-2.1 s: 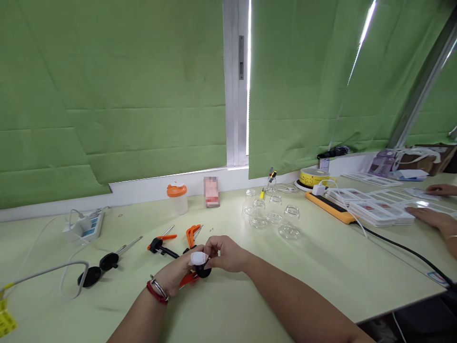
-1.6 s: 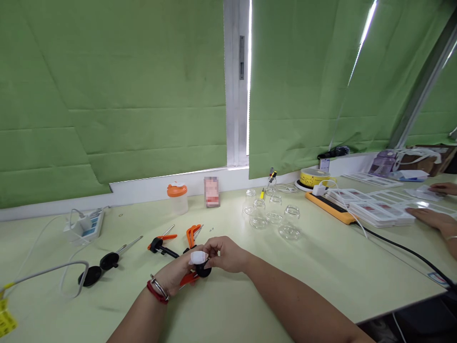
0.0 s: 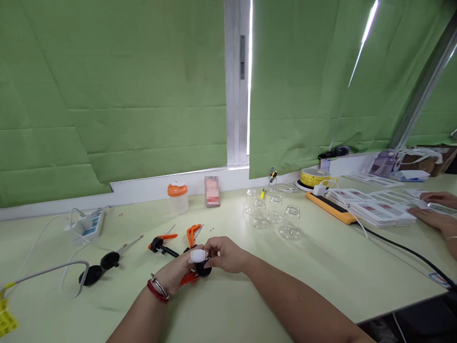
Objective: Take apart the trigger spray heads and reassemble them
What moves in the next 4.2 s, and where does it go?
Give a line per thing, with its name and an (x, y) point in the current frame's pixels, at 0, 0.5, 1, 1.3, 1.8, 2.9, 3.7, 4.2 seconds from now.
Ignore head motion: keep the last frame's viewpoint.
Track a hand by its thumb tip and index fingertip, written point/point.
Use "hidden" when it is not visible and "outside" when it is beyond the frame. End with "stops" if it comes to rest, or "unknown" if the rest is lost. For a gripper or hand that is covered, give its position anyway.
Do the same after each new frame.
black spray head with orange trigger and long nozzle: (199, 271) (199, 270) (199, 271) (199, 270) (200, 260) (198, 233) (170, 234) (172, 238)
left hand: (206, 253)/(208, 259) (205, 252)/(207, 258) (206, 250)/(209, 262) (204, 248)/(211, 260) (206, 246)/(209, 248) (196, 240)/(196, 223) (167, 236)/(164, 228) (166, 244)/(168, 233)
right hand: (206, 268)/(206, 259) (205, 267)/(206, 258) (204, 267)/(205, 258) (204, 266)/(206, 257) (207, 250)/(208, 245) (208, 248)/(217, 256) (232, 220)/(230, 216) (215, 292)/(214, 253)

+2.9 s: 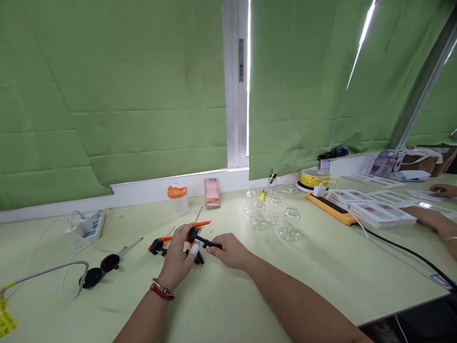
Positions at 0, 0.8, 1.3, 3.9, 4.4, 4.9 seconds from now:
black spray head with orange trigger and long nozzle: (198, 235) (170, 237) (172, 241) (172, 245) stops
black spray head body with metal rod: (110, 262) (110, 262) (110, 262) (115, 257) (124, 254) (139, 235)
left hand: (195, 242)/(195, 225) (167, 238)/(164, 230) (166, 246)/(168, 235) (125, 260)/(123, 259) (128, 250)/(126, 247) (142, 238)/(141, 229)
right hand: (208, 250)/(216, 258) (232, 221)/(230, 218) (215, 294)/(214, 254) (308, 274)/(312, 255) (252, 258)/(248, 242) (219, 242)/(218, 244)

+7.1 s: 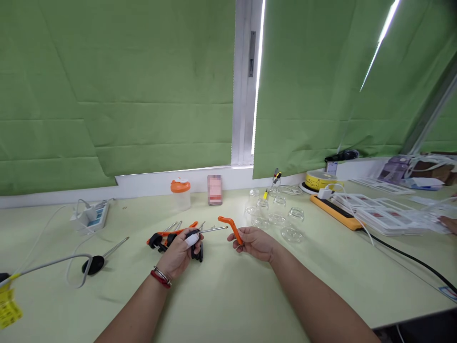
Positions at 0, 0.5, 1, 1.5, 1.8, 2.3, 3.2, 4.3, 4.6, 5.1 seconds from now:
black spray head body with metal rod: (193, 236) (194, 238) (195, 238) (196, 239) (199, 241) (204, 243) (208, 248) (207, 255) (203, 250) (183, 236)
orange trigger lever: (233, 227) (229, 232) (229, 231) (229, 231) (226, 236) (225, 242) (222, 247) (221, 253) (218, 249) (193, 227)
left hand: (200, 236)/(199, 232) (201, 238)/(201, 233) (202, 238)/(202, 233) (203, 237)/(202, 233) (206, 239)/(206, 233) (212, 246)/(211, 235) (216, 255)/(216, 239) (209, 240)/(217, 240) (203, 236)/(208, 233) (181, 227)/(183, 222)
right hand: (237, 232)/(233, 238) (235, 240)/(231, 243) (234, 239)/(231, 243) (234, 238)/(231, 242) (232, 241)/(228, 246) (231, 245)/(226, 249) (228, 252)/(224, 256) (227, 256)/(223, 261) (226, 248)/(222, 255) (217, 253)/(213, 249)

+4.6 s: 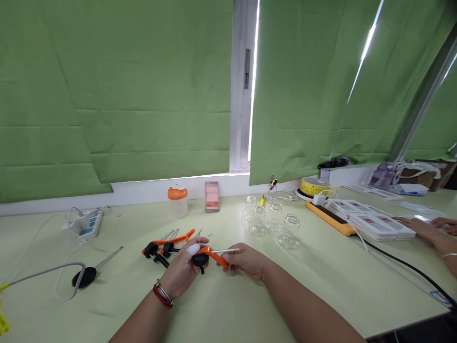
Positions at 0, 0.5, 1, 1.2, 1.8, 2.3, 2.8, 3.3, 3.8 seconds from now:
black spray head body with metal rod: (201, 259) (180, 245) (181, 243) (182, 244) (184, 246) (186, 247) (198, 253) (207, 261) (210, 263)
orange trigger lever: (216, 257) (191, 235) (192, 236) (193, 237) (195, 238) (197, 239) (206, 246) (219, 256) (222, 260)
thin metal pivot pin: hidden hidden hidden hidden hidden hidden (206, 266) (212, 243) (210, 244)
left hand: (201, 244)/(206, 241) (179, 236)/(181, 230) (181, 235)/(183, 231) (181, 236)/(183, 231) (181, 236)/(186, 232) (184, 236)/(189, 233) (199, 241)/(203, 241) (208, 247)/(214, 249) (211, 248)/(217, 249)
right hand: (224, 257)/(220, 264) (214, 261)/(211, 257) (197, 250)/(194, 253) (205, 253)/(203, 255) (213, 267)/(214, 271) (210, 280)/(209, 284) (214, 260)/(208, 262) (218, 238)/(215, 237) (213, 235)/(210, 234)

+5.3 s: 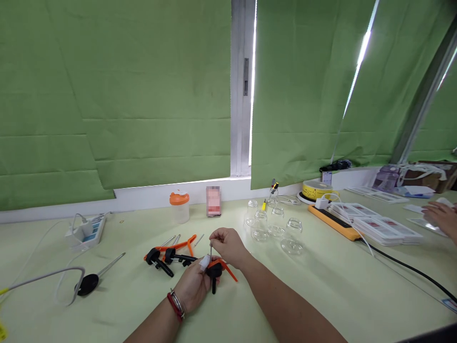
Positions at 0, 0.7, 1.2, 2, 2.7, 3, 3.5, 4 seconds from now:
orange trigger lever: (225, 268) (227, 270) (230, 273) (232, 276) hidden hidden hidden hidden
left hand: (213, 253)/(219, 258) (212, 253)/(216, 262) (213, 253)/(215, 262) (212, 254)/(214, 262) (212, 252)/(216, 258) (213, 257)/(219, 254) (222, 269)/(224, 268) (218, 264)/(221, 260)
right hand: (212, 243)/(210, 242) (212, 253)/(208, 255) (213, 256)/(208, 259) (217, 260)/(211, 262) (211, 270)/(211, 269) (211, 285)/(205, 268) (207, 286)/(202, 276) (209, 278)/(203, 274)

